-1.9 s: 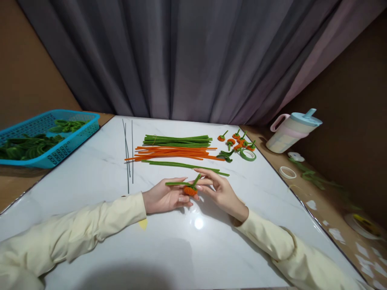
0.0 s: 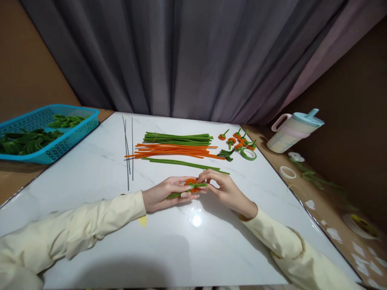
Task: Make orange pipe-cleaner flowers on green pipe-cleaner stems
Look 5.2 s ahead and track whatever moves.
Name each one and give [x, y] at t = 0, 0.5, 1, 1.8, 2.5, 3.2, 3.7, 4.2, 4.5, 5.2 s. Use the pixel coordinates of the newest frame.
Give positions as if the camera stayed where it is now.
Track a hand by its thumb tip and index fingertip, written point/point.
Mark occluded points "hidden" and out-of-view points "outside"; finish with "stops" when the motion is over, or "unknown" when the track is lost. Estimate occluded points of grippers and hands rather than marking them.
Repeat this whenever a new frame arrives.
left hand: [192, 188]/[201, 181] [195, 191]/[204, 189] [192, 187]/[201, 185] [192, 188]/[195, 178] [193, 190]/[191, 184] [194, 188]/[193, 186] [195, 189]/[194, 190] [194, 191]/[193, 191] [194, 193]/[194, 191] [195, 186]/[187, 194]
right hand: [202, 182]/[198, 185] [197, 184]/[201, 192] [200, 186]/[199, 189] [201, 194]/[198, 195] [201, 195]/[198, 194] [206, 185]/[202, 191] [197, 191]/[200, 191] [204, 188]/[200, 194] [199, 190]/[201, 195] [200, 194]/[202, 196]

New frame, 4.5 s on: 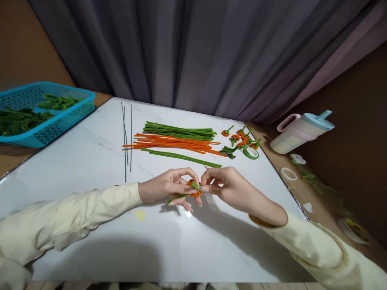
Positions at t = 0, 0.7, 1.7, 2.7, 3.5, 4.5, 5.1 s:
orange pipe-cleaner flower with green stem: [194, 188] [193, 190] [195, 181] [201, 178] [199, 181] [197, 180] [201, 183]
left hand: [198, 190]/[197, 188] [198, 182]/[189, 190] [196, 177]/[191, 185] [195, 167]/[194, 171] [185, 185]/[192, 187] [196, 174]/[193, 182] [198, 179]/[196, 186]
right hand: [202, 187]/[204, 192] [203, 191]/[205, 193] [213, 173]/[208, 180] [210, 173]/[211, 181] [209, 178]/[207, 187] [203, 172]/[204, 181] [209, 180]/[202, 180]

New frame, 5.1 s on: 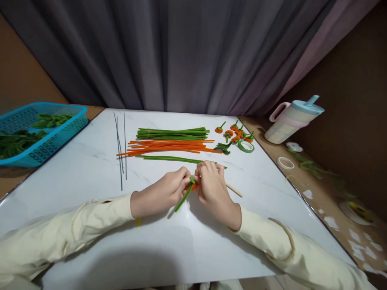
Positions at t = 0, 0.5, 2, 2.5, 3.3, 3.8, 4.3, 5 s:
orange pipe-cleaner flower with green stem: [193, 183] [189, 182] [190, 179] [183, 157] [176, 142] [176, 141] [179, 148] [178, 153]
thin wooden stick: [231, 188] [231, 188] [210, 171] [224, 192] [209, 181] [207, 182] [198, 187] [201, 186]
left hand: [189, 179]/[188, 186] [191, 177]/[193, 170] [192, 175]/[191, 174] [178, 158]/[184, 152] [167, 151]/[183, 145] [164, 153]/[183, 145] [179, 146]/[178, 145] [178, 154]/[180, 151]
right hand: [202, 179]/[195, 180] [195, 170]/[194, 175] [216, 177]/[213, 177] [204, 179]/[191, 179] [190, 151]/[180, 142] [190, 153]/[184, 144] [187, 157]/[187, 147] [186, 162]/[182, 153]

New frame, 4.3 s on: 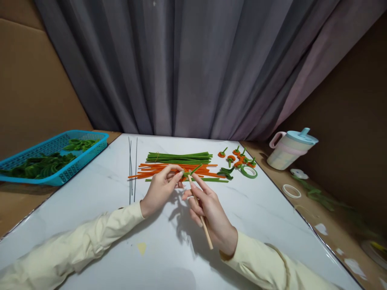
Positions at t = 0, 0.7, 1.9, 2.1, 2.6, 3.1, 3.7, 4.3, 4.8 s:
orange pipe-cleaner flower with green stem: [184, 174] [183, 179] [184, 177] [185, 176] [186, 179] [187, 180] [186, 191] [193, 210] [191, 214]
thin wooden stick: [201, 213] [203, 212] [207, 219] [218, 228] hidden hidden hidden [215, 192] [215, 192]
left hand: [184, 173]/[183, 171] [183, 179]/[185, 177] [183, 179]/[186, 176] [186, 176]/[186, 174] [187, 170]/[188, 173] [188, 179]/[187, 176] [187, 188]/[185, 185] [194, 207]/[192, 203] [195, 209]/[192, 207]
right hand: [191, 183]/[191, 173] [190, 188]/[187, 179] [187, 181]/[187, 195] [189, 183]/[188, 197] [195, 185]/[189, 194] [195, 187]/[188, 192] [199, 208]/[191, 198] [203, 208]/[196, 207] [198, 213]/[194, 217]

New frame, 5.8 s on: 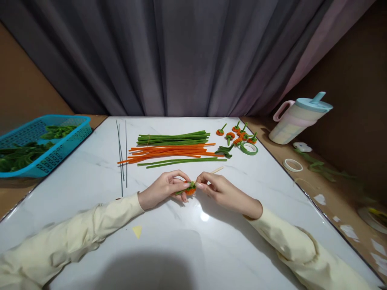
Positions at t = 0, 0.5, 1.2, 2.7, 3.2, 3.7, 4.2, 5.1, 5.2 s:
orange pipe-cleaner flower with green stem: [190, 189] [191, 187] [191, 188] [188, 193] [186, 177] [189, 184] [194, 179] [191, 181] [190, 182]
left hand: [192, 184]/[189, 184] [192, 188]/[193, 187] [192, 184]/[190, 183] [197, 185]/[190, 190] [187, 175]/[184, 181] [190, 178]/[185, 184] [186, 170]/[185, 181] [191, 180]/[189, 187] [190, 182]/[189, 185]
right hand: [198, 183]/[199, 189] [198, 187]/[197, 193] [194, 185]/[194, 193] [197, 199]/[200, 200] [202, 176]/[198, 179] [197, 176]/[196, 186] [205, 175]/[202, 182] [201, 183]/[198, 188] [202, 184]/[198, 189]

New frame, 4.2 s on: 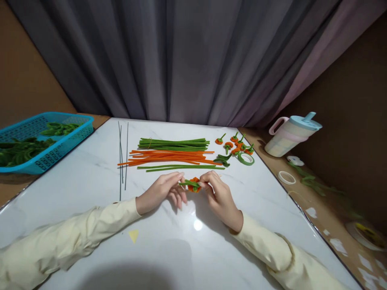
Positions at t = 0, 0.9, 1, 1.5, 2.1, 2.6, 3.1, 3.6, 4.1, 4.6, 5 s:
orange pipe-cleaner flower with green stem: [194, 185] [190, 187] [190, 188] [189, 190] [187, 191] [186, 189] [187, 198] [184, 206] [186, 197] [183, 193] [184, 194]
left hand: [187, 176]/[185, 186] [191, 186]/[188, 193] [190, 187]/[188, 191] [186, 193]/[188, 192] [184, 194]/[184, 196] [182, 189]/[185, 196] [182, 200]/[178, 209] [184, 200]/[180, 205] [191, 189]/[192, 198] [190, 187]/[191, 191] [188, 185]/[190, 189]
right hand: [205, 182]/[201, 189] [200, 189]/[197, 195] [201, 190]/[197, 195] [200, 192]/[197, 195] [197, 195]/[194, 197] [191, 189]/[191, 191] [196, 198]/[193, 199] [191, 201]/[191, 204] [188, 189]/[191, 192] [182, 193]/[184, 196] [185, 187]/[185, 192]

